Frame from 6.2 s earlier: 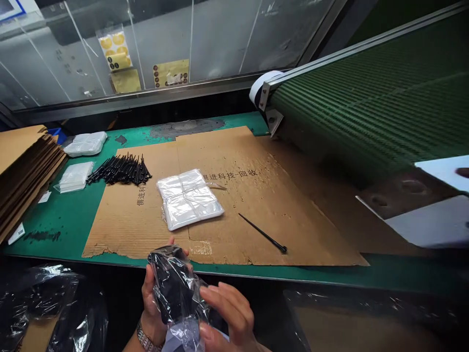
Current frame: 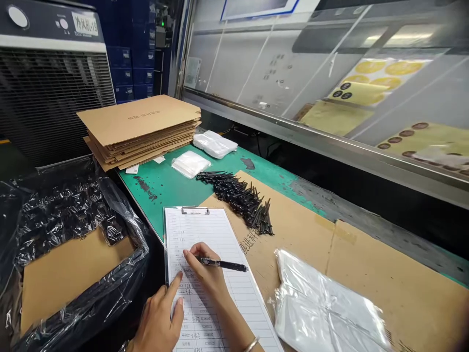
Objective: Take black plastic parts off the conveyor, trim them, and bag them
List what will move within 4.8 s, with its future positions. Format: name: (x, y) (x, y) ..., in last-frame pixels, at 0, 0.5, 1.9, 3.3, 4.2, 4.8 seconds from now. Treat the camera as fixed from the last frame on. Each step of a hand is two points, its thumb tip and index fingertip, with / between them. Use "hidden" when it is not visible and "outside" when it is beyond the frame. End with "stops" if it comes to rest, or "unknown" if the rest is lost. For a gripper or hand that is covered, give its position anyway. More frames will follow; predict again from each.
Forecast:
right hand: (185, 249)/(192, 260) (186, 248)/(195, 265) (187, 249)/(196, 266) (188, 249)/(197, 266) stops

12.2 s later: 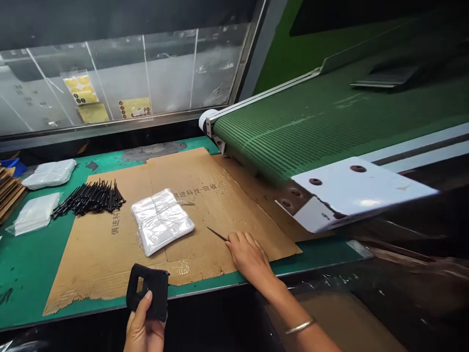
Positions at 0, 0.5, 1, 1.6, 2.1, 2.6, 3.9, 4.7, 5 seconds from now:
black plastic housing: (148, 291) (149, 293) (151, 295) (153, 299) (160, 310) (163, 314) (170, 322) (168, 322) (176, 343)
thin black plastic stick: (226, 240) (179, 288) (177, 302) (174, 322) (180, 310) (184, 308) hidden (183, 339) (187, 297)
left hand: (151, 295)/(145, 286) (145, 294)/(144, 288) (146, 296)/(145, 288) (148, 301)/(147, 293) (155, 310)/(152, 305) (161, 310)/(158, 285) (171, 308)/(170, 288) (165, 300)/(160, 279) (174, 319)/(170, 288)
right hand: (230, 238)/(230, 245) (180, 288)/(179, 300) (175, 300)/(175, 323) (175, 321)/(174, 336) (183, 306)/(186, 333) (192, 308)/(192, 326) (184, 341)/outside (187, 330)/outside (192, 298)/(199, 322)

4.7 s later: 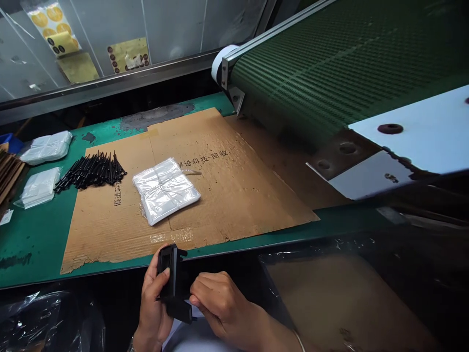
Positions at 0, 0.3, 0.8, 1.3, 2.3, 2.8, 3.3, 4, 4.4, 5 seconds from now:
black plastic housing: (174, 284) (182, 301) (186, 309) (189, 316) (186, 313) (178, 303) (190, 292) (175, 260) (182, 279) (189, 288)
thin black plastic stick: (189, 300) (193, 263) (200, 282) (200, 285) (199, 291) (205, 345) (181, 264) (209, 252) (207, 253) (197, 264)
left hand: (171, 265)/(165, 246) (179, 282)/(175, 254) (182, 297)/(179, 272) (185, 300)/(189, 276) (180, 294)/(182, 270) (172, 288)/(174, 265) (174, 276)/(155, 242) (167, 253)/(166, 250) (184, 264)/(178, 245) (188, 268)/(182, 249)
right hand: (193, 295)/(199, 312) (198, 265)/(205, 284) (210, 281)/(219, 301) (196, 293)/(204, 307) (208, 287)/(201, 302) (222, 343)/outside (200, 295)/(207, 304) (215, 255)/(201, 271) (216, 255)/(208, 273) (207, 268)/(211, 289)

